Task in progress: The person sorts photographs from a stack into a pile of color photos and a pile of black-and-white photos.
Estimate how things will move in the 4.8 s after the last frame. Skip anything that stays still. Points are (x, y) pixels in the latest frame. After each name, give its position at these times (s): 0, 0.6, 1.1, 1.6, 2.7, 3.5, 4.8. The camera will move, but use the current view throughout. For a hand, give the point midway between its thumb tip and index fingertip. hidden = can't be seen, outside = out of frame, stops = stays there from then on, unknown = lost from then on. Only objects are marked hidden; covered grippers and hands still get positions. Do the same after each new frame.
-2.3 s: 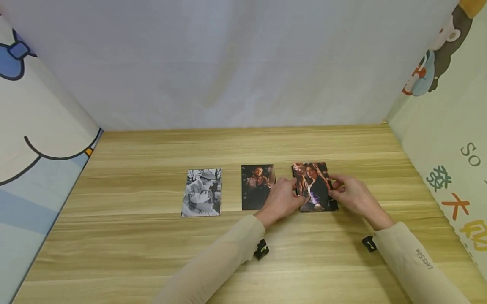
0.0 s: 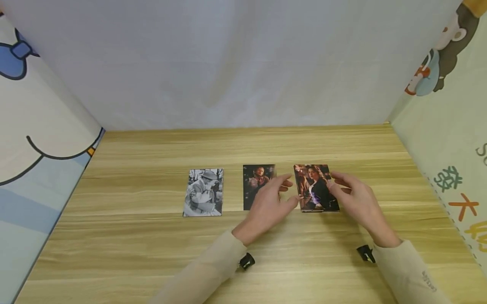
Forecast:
left hand: (288, 183) (266, 180) (253, 183) (249, 187) (250, 190) (253, 194) (253, 195)
right hand: (322, 176) (311, 176) (294, 181) (282, 184) (270, 185) (267, 187) (272, 180)

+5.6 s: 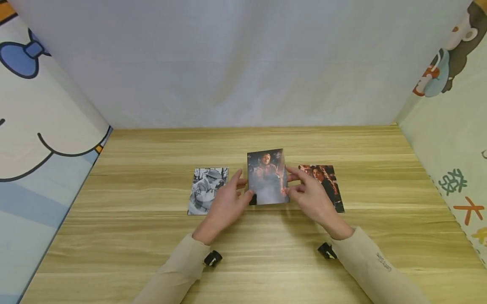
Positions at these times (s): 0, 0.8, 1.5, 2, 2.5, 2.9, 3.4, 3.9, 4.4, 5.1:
dark color photo of an embracing couple: (267, 177) (271, 176) (284, 174) (295, 173) (305, 173) (313, 174) (322, 176) (323, 178) (322, 182) (320, 186)
left hand: (244, 177) (247, 177) (260, 175) (271, 174) (280, 174) (288, 174) (296, 175) (298, 176) (297, 178) (296, 181)
right hand: (282, 177) (287, 177) (299, 174) (310, 174) (319, 174) (327, 175) (334, 176) (334, 178) (332, 179) (329, 183)

